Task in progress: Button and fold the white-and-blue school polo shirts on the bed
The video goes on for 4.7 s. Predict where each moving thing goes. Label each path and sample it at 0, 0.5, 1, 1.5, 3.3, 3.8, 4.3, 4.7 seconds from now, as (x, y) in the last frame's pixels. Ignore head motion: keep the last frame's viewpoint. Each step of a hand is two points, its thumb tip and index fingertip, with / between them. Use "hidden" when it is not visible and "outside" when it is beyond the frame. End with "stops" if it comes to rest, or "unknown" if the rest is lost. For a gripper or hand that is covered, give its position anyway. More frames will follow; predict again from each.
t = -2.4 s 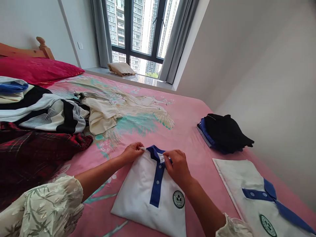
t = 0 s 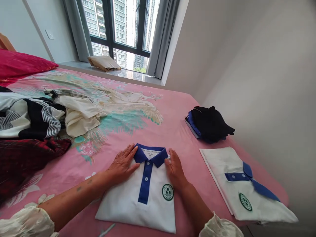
folded white polo shirt with blue collar and green badge: (141, 188) (141, 187) (141, 187) (143, 187) (142, 190) (142, 190) (143, 199) (153, 222)
left hand: (137, 161)/(137, 146) (130, 148)/(129, 149) (133, 147)/(130, 147) (125, 186)/(133, 171) unknown
right hand: (169, 159)/(170, 149) (172, 158)/(173, 160) (172, 156)/(175, 161) (155, 188)/(156, 172) outside outside/(166, 216) outside/(167, 220) outside

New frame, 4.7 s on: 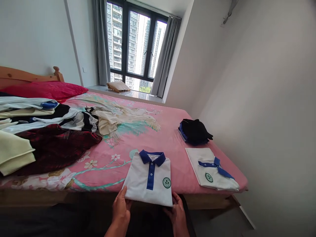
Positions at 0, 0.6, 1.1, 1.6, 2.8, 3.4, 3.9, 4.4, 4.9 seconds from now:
left hand: (129, 186)/(127, 184) (125, 183)/(124, 180) (134, 157)/(137, 154) (138, 156)/(138, 158) (136, 160)/(140, 158) (138, 160)/(135, 153) (130, 167)/(127, 162) (131, 191)/(128, 193) (127, 186)/(127, 184)
right hand: (176, 199)/(172, 190) (175, 190)/(176, 189) (169, 160)/(168, 160) (167, 163)/(167, 161) (165, 163)/(166, 156) (165, 165)/(167, 159) (176, 178)/(179, 172) (169, 195)/(169, 194) (172, 196)/(169, 194)

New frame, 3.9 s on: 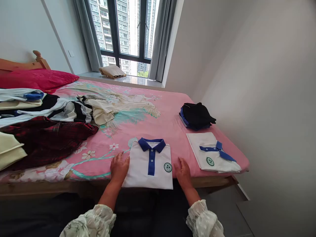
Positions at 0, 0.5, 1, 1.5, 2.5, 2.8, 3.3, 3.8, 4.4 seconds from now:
left hand: (127, 156)/(124, 152) (130, 179)/(126, 181) (125, 175)/(125, 172) (128, 162)/(126, 167) (131, 164)/(125, 169) (129, 167)/(124, 174) (129, 176)/(122, 180) (133, 182)/(132, 182) (139, 182)/(138, 179)
right hand: (175, 164)/(178, 158) (168, 181)/(168, 179) (170, 182)/(168, 179) (176, 178)/(174, 177) (172, 175)/(172, 173) (173, 177)/(173, 176) (168, 181)/(168, 183) (166, 183)/(165, 181) (165, 185)/(165, 185)

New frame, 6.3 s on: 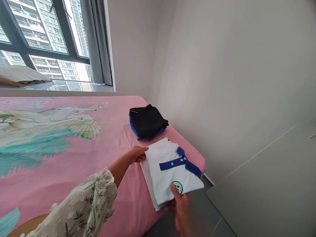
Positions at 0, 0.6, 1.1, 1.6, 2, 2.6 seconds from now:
left hand: (152, 149)/(147, 152) (142, 154)/(141, 151) (165, 181)/(158, 162) (151, 160)/(145, 151) (141, 155)/(139, 152) (139, 153)/(138, 146)
right hand: (173, 185)/(172, 182) (174, 190)/(178, 184) (184, 183)/(185, 178) (168, 155)/(168, 150) (171, 144)/(171, 141) (169, 140)/(170, 134)

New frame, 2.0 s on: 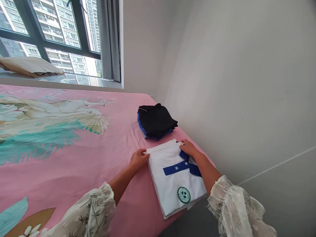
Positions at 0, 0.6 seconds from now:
right hand: (180, 146)/(179, 143) (178, 141)/(180, 135)

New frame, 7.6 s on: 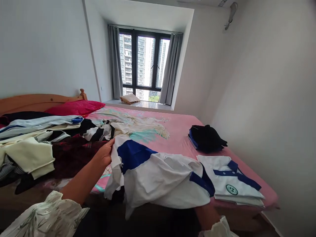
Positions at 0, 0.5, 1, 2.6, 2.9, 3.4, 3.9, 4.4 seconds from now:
unfolded long-sleeved white-and-blue polo shirt: (158, 176) (155, 180) (152, 184) hidden (189, 183) (157, 171) stops
left hand: (118, 138)/(122, 142) (121, 145)/(120, 146) outside/(174, 203) unknown

